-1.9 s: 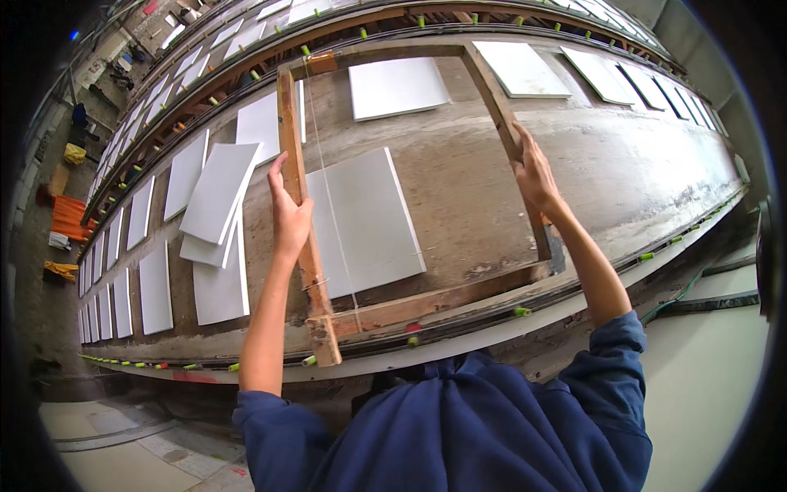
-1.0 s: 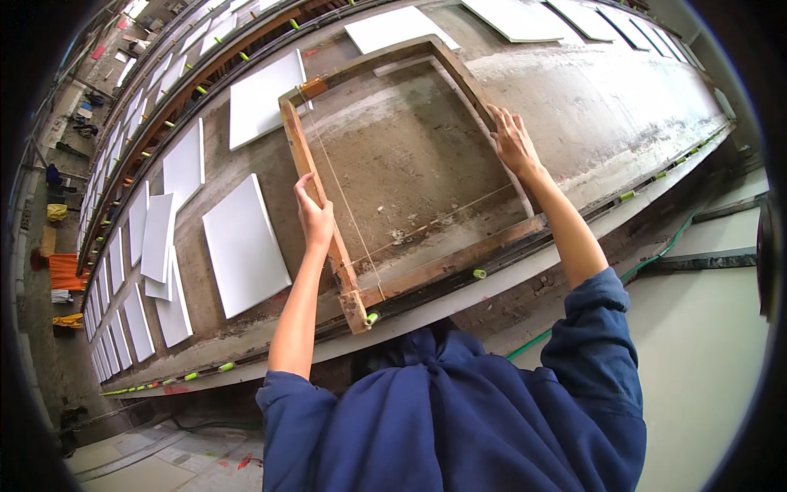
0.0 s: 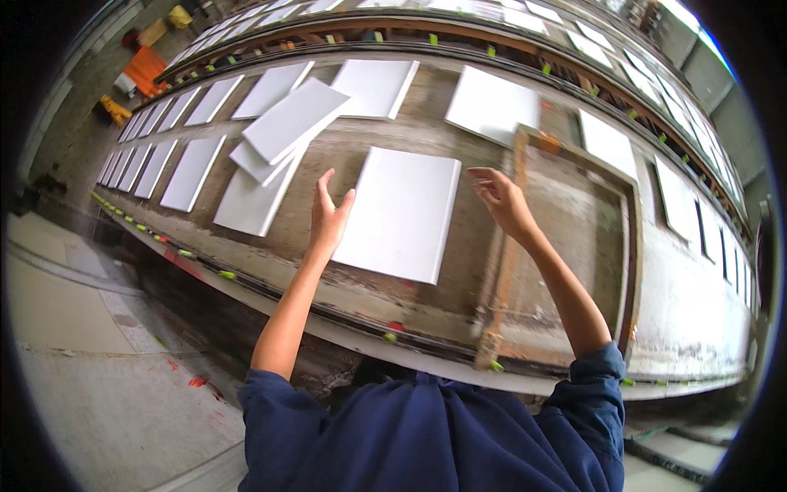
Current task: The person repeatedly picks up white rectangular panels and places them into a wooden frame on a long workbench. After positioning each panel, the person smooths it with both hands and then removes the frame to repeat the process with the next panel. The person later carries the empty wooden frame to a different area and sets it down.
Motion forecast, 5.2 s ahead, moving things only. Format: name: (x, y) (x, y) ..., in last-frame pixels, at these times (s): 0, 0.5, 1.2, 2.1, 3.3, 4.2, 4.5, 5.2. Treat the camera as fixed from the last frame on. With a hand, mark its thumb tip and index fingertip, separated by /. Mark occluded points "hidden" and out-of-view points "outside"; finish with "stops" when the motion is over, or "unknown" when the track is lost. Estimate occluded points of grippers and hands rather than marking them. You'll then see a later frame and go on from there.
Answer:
white rectangular panel: (295, 119) (295, 121) (302, 109) (583, 242) (563, 255) stops
left hand: (353, 193)/(333, 172) (280, 158)/(266, 155) (304, 141)/(292, 141) (532, 246)/(529, 218) (520, 257)/(523, 229) (538, 271)/(534, 239) (560, 236)/(555, 202) (554, 325)/(572, 269)
right hand: (477, 191)/(471, 175) (339, 128)/(357, 120) (350, 125)/(386, 114) (609, 242)/(620, 225) (585, 258)/(603, 241) (579, 268)/(593, 245) (573, 254)/(576, 224) (564, 296)/(577, 265)

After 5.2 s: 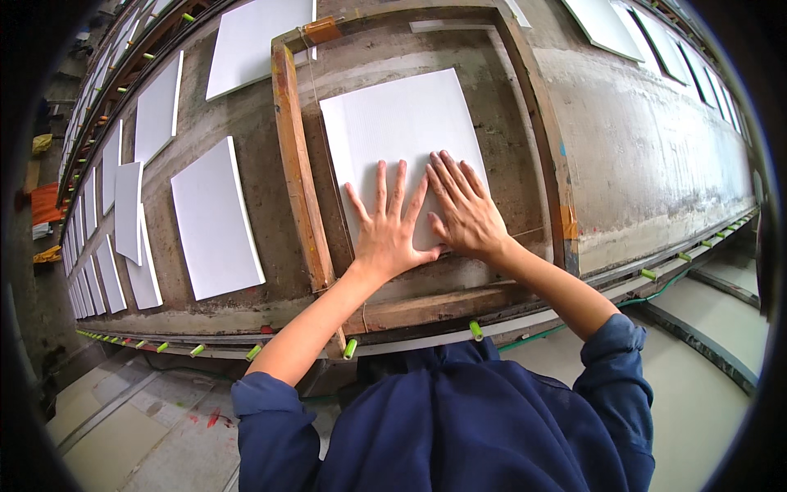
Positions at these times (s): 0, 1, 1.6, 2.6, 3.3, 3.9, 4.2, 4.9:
wooden frame: (424, 166) (424, 166) (421, 166) (594, 149) (604, 160) (595, 121) stops
left hand: (440, 253)/(426, 178) (451, 237)/(414, 166) (324, 202)/(286, 164) (529, 154)/(527, 105) (535, 163)/(547, 131) (560, 181)/(546, 130) (359, 223)/(326, 185) (153, 237)/(143, 246)
right hand: (434, 216)/(434, 167) (436, 182)/(443, 137) (545, 168)/(566, 124) (653, 160)/(670, 132) (663, 182)/(669, 150) (645, 166)/(657, 137) (434, 234)/(409, 214) (155, 181)/(167, 156)

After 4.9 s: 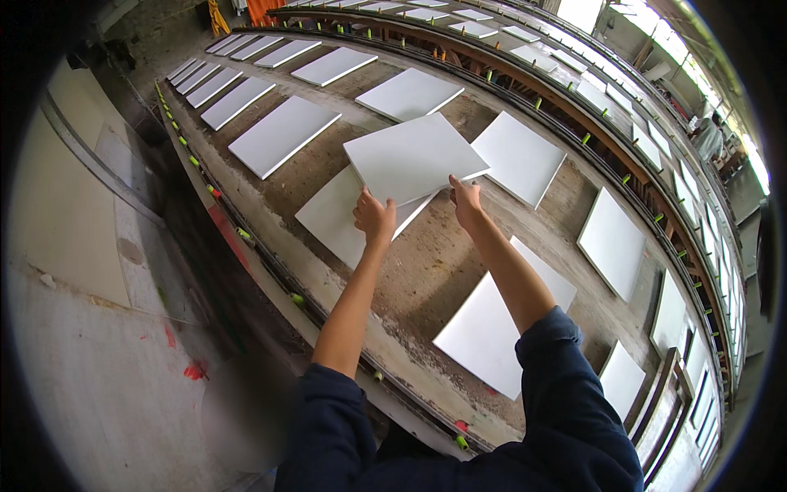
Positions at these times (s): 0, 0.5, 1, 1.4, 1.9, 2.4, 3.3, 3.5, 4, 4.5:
wooden frame: (662, 416) (662, 416) (662, 416) (662, 416) (635, 446) (638, 440) (631, 437) stops
white rectangular panel: (414, 157) (475, 155) (661, 386) (651, 435) (643, 443) (638, 435) (641, 442) stops
left hand: (389, 202)/(364, 187) (430, 199)/(388, 184) (632, 363)/(643, 325) (640, 432)/(650, 417) (627, 440)/(632, 426) (633, 430)/(636, 419) (628, 428)/(638, 419) (628, 429)/(637, 421) (628, 431)/(634, 420) (638, 432)/(651, 410)
right hand: (448, 179)/(468, 179) (519, 180)/(547, 171) (676, 409)/(687, 391) (669, 441)/(677, 432) (663, 448)/(669, 439) (658, 434)/(665, 425) (654, 434)/(664, 424) (653, 433)/(662, 423) (649, 436)/(658, 428) (637, 443)/(648, 428)

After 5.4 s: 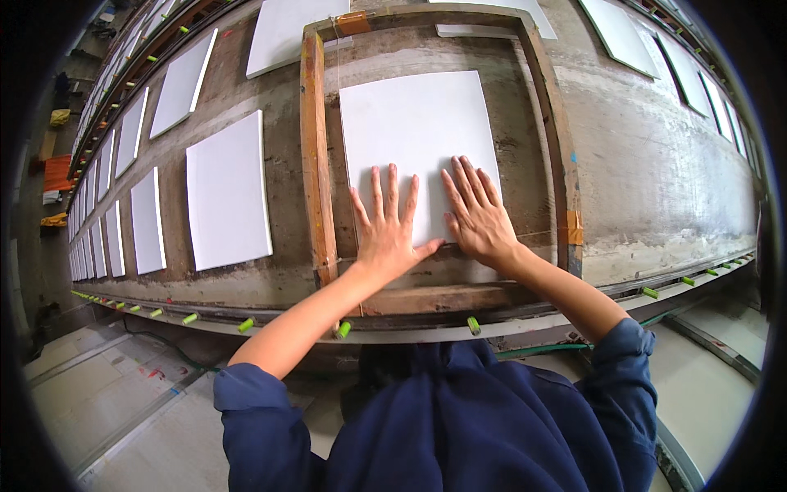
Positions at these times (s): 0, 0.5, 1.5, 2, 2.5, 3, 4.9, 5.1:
wooden frame: (440, 157) (441, 158) (623, 153) (612, 168) (612, 169) (634, 154) stops
left hand: (439, 241)/(414, 177) (324, 194)/(284, 144) (549, 159)/(559, 110) (532, 181)/(539, 142) (550, 184)/(550, 146) (660, 232)/(658, 203) (723, 244)/(717, 220) (725, 243)/(723, 221)
right hand: (449, 217)/(450, 172) (556, 185)/(566, 141) (677, 191)/(691, 163) (666, 193)/(680, 161) (667, 195)/(671, 167) (685, 232)/(690, 211) (721, 245)/(726, 228) (741, 238)/(744, 228)

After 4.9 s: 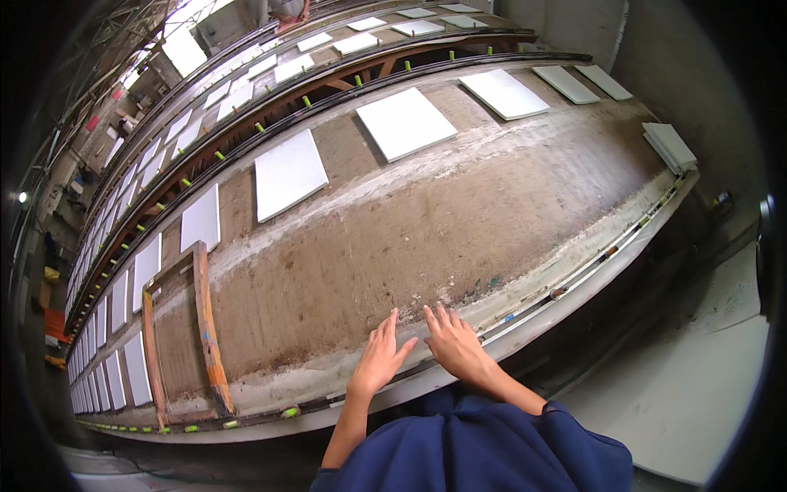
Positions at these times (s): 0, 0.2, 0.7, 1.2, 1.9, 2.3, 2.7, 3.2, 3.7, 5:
white rectangular panel: (671, 144) (671, 144) (671, 144) (671, 144) (671, 144) (670, 141) (674, 135) (613, 81) (474, 148) (321, 203)
stack of white panels: (668, 149) (668, 149) (668, 149) (668, 149) (668, 149) (667, 147) (670, 140) (609, 90) (475, 160) (453, 157)
left hand: (416, 342)/(392, 312) (427, 336)/(406, 304) (533, 275)/(512, 259) (566, 259)/(542, 247) (651, 158)/(639, 156) (661, 152)/(639, 154) (666, 140)/(658, 146) (614, 102)/(601, 110) (420, 193)/(390, 203) (294, 274)/(265, 242)
right hand: (427, 341)/(429, 307) (482, 293)/(486, 265) (596, 231)/(598, 216) (591, 240)/(584, 227) (676, 166)/(683, 163) (671, 162)/(680, 161) (675, 155)/(687, 158) (637, 102)/(647, 103) (509, 146)/(511, 114) (388, 209)/(393, 181)

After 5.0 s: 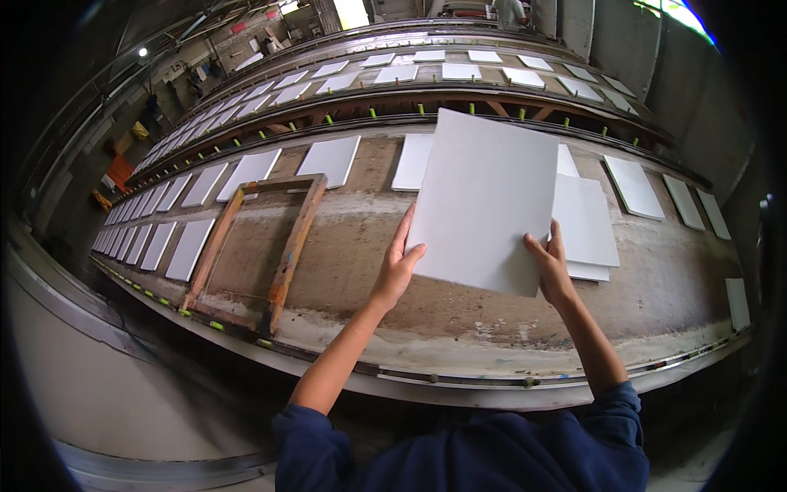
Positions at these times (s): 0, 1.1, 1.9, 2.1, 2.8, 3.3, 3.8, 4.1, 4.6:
wooden frame: (255, 255) (255, 255) (242, 259) (256, 262) (264, 259) (266, 264) stops
white rectangular panel: (483, 202) (301, 238) (252, 236) (255, 240) (269, 258) (257, 259) (254, 261) (255, 260) (254, 271)
left hand: (426, 245)/(412, 206) (267, 253)/(266, 217) (223, 246)/(228, 238) (223, 251)/(226, 246) (233, 256)/(232, 258) (233, 258)/(231, 259) (233, 258)/(231, 260) (242, 275)/(237, 256) (264, 222)/(265, 209)
right hand: (526, 236)/(535, 216) (348, 235)/(369, 208) (276, 233)/(290, 209) (276, 237)/(289, 217) (282, 254)/(298, 239) (283, 256)/(295, 241) (279, 261)/(288, 246) (261, 268)/(269, 247) (265, 228)/(269, 212)

